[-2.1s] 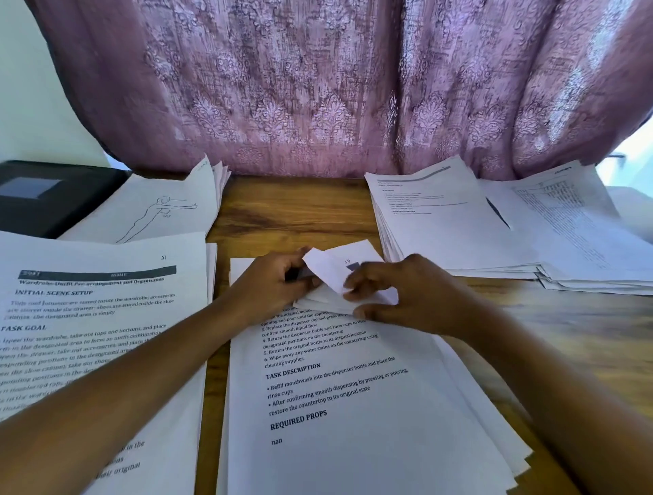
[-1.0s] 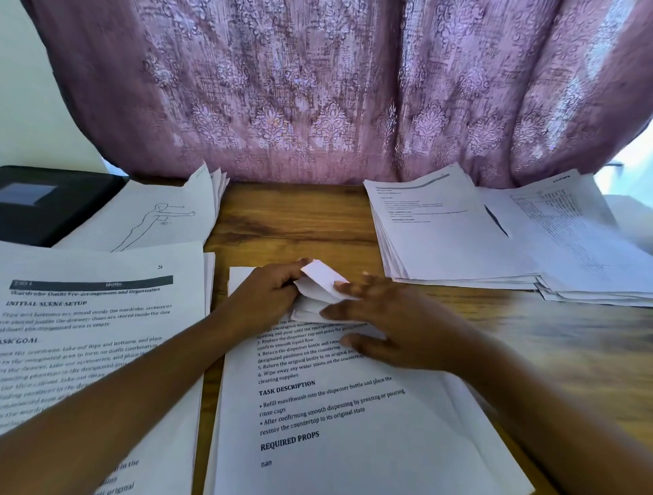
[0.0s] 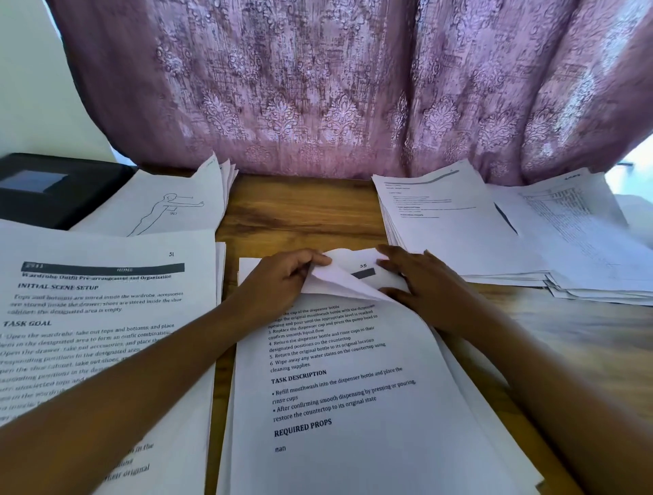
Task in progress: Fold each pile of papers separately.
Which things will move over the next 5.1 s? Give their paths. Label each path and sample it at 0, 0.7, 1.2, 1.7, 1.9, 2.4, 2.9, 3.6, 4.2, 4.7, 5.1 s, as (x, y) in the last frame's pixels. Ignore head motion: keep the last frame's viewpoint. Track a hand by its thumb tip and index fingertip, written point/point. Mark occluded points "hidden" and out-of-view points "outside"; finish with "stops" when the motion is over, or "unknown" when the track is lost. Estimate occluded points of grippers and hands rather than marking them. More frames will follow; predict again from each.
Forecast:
stack of printed papers with wardrobe task page: (104, 342) (104, 342) (104, 342) (104, 342) (104, 342) (123, 370) (125, 331) (246, 359) (161, 351) (126, 383) (126, 383)
loose pile of printed papers: (354, 386) (349, 362) (359, 355) (381, 430) (381, 430) (381, 430) (381, 430) (381, 430) (381, 430) (381, 430) (368, 395)
printed sheet with dark header: hidden (402, 250) (487, 214) (336, 83) (182, 102) (354, 309) (295, 346) hidden hidden hidden hidden
left hand: (301, 267)/(330, 257) (333, 273)/(315, 233) (336, 272)/(323, 240) (161, 287)/(181, 231) outside/(89, 413) outside outside (162, 400)/(133, 335) (37, 369)/(24, 307) (202, 299)/(184, 229) (339, 280)/(331, 250)
right hand: (374, 287)/(374, 242) (415, 247)/(413, 237) (542, 103)/(531, 92) unknown

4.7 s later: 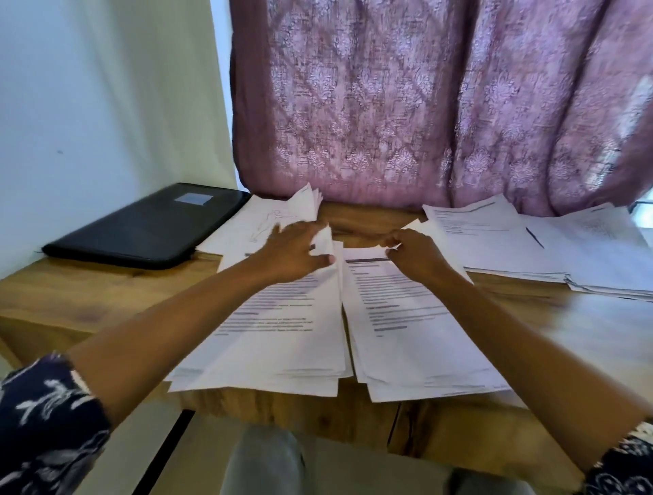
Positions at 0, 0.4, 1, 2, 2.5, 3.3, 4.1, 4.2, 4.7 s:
stack of printed papers with wardrobe task page: (278, 322) (278, 322) (278, 322) (278, 322) (278, 322) (278, 322) (273, 274) (270, 256) (360, 305)
loose pile of printed papers: (413, 322) (421, 329) (423, 324) (430, 315) (426, 321) (352, 320) stops
printed sheet with dark header: hidden hidden hidden (426, 246) (479, 263) (449, 150) (446, 301) (443, 301) (402, 378)
left hand: (327, 252)/(316, 217) (401, 263)/(394, 247) (399, 258)/(396, 243) (406, 238)/(392, 231) (410, 266)/(389, 234) (366, 259)/(364, 231) (230, 314)/(237, 320) (221, 296)/(218, 320) (339, 375)/(352, 340)
right hand: (381, 249)/(380, 242) (418, 267)/(419, 251) (417, 266)/(425, 237) (432, 262)/(441, 233) (490, 215)/(490, 210) (474, 47)/(471, 43) (466, 243)/(473, 243) (466, 245)/(472, 246) (422, 247)/(415, 261)

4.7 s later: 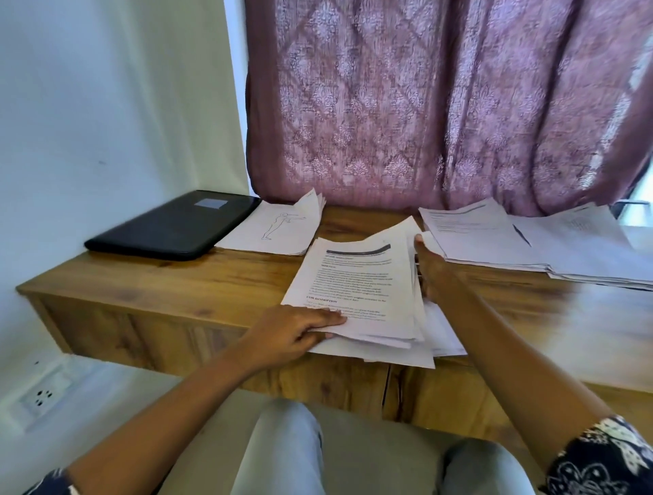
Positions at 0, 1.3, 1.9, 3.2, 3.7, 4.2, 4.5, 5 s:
stack of printed papers with wardrobe task page: (357, 291) (287, 300) (285, 286) stops
loose pile of printed papers: (444, 332) (444, 332) (417, 309) (417, 303) (417, 298) (417, 307) (418, 294) (416, 307)
left hand: (333, 336)/(346, 312) (308, 251)/(302, 225) (397, 258)/(395, 243) (399, 247)/(399, 237) (401, 246)/(407, 245) (398, 258)/(404, 246) (392, 231)/(399, 227) (393, 254)/(403, 247)
right hand: (409, 238)/(404, 251) (370, 243)/(370, 233) (417, 256)/(415, 247) (420, 256)/(425, 233) (417, 245)/(414, 257) (422, 254)/(426, 238) (417, 245)/(418, 241) (421, 261)/(419, 241)

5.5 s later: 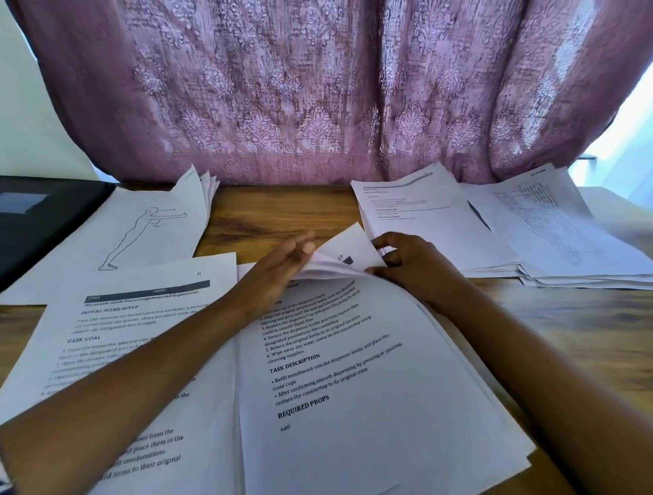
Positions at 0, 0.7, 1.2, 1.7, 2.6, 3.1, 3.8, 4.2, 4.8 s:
stack of printed papers with wardrobe task page: (128, 369) (128, 369) (128, 369) (128, 369) (134, 386) (167, 346) (254, 340) (183, 362) (164, 376)
loose pile of printed papers: (362, 380) (360, 364) (387, 352) (382, 355) outside hidden hidden hidden (386, 373)
printed sheet with dark header: (349, 250) (419, 261) (409, 221) (485, 159) (357, 307) (317, 365) hidden hidden hidden
left hand: (318, 246)/(322, 232) (335, 284)/(316, 232) (365, 286)/(346, 240) (366, 282)/(347, 248) outside outside (140, 366)/(124, 309) (73, 382)/(49, 321) (320, 289)/(304, 250)
right hand: (366, 272)/(366, 247) (416, 247)/(420, 244) (425, 224)/(425, 223) (506, 62)/(526, 50) (412, 212)/(411, 206) (364, 283)/(371, 266) (323, 317)/(333, 282) (215, 311)/(239, 273) (405, 249)/(393, 231)

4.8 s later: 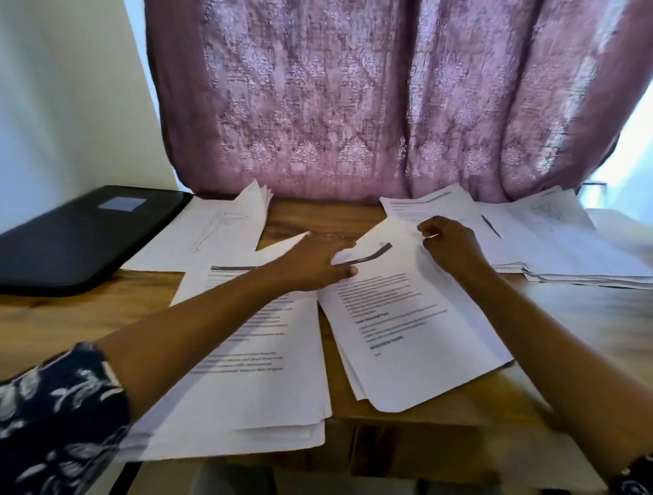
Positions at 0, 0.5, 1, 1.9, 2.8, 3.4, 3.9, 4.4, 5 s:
loose pile of printed papers: (408, 316) (416, 320) (413, 319) (418, 303) (409, 316) (406, 316) (410, 302) (409, 308) (407, 314)
left hand: (360, 262)/(346, 239) (400, 282)/(392, 251) (398, 283)/(384, 248) (377, 228)/(369, 229) (372, 235)/(360, 210) (402, 266)/(390, 244) (381, 223)/(387, 229) (374, 233)/(387, 243) (378, 223)/(378, 233)
right hand: (424, 242)/(415, 229) (413, 255)/(416, 241) (404, 260)/(401, 235) (415, 258)/(413, 255) (424, 256)/(434, 257) (425, 257)/(424, 246) (420, 275)/(409, 271) (421, 262)/(419, 246) (418, 268)/(424, 251)

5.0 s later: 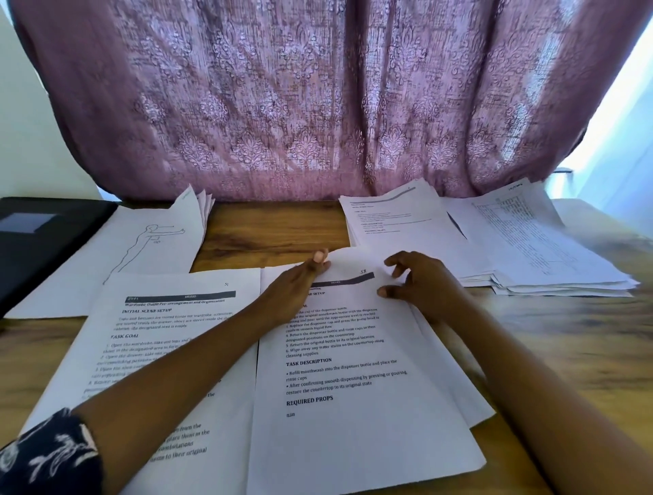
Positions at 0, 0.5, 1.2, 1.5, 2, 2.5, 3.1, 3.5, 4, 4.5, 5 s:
stack of printed papers with wardrobe task page: (153, 373) (153, 373) (153, 373) (154, 361) (191, 388) (210, 376) (179, 393) (185, 399) (168, 441) (168, 441) (140, 416)
loose pile of printed papers: (357, 367) (361, 373) (388, 453) (388, 453) (388, 453) (388, 453) (388, 453) (357, 370) (367, 375) (282, 352) (282, 352)
printed mouthwash task sheet: (352, 367) (354, 362) (414, 393) (376, 416) outside hidden hidden hidden hidden hidden hidden
printed sheet with dark header: hidden hidden (385, 417) (385, 417) (385, 417) (385, 417) (385, 417) (360, 356) (361, 358) (392, 341) (425, 420)
left hand: (322, 248)/(331, 248) (327, 253)/(337, 258) outside/(164, 476) outside/(83, 462) outside (94, 390)/(84, 324) (134, 338)/(109, 304) (137, 333)/(86, 276) (291, 363)/(300, 314) (240, 460)/(270, 361) outside/(160, 447)
right hand: (376, 289)/(384, 266) (365, 295)/(369, 254) (443, 329)/(441, 310) (416, 360)/(415, 344) (276, 312)/(274, 322) (276, 330)/(290, 295) (287, 310)/(304, 272) (381, 267)/(391, 247) (367, 275)/(385, 263) (418, 259)/(422, 252) (457, 313)/(465, 292)

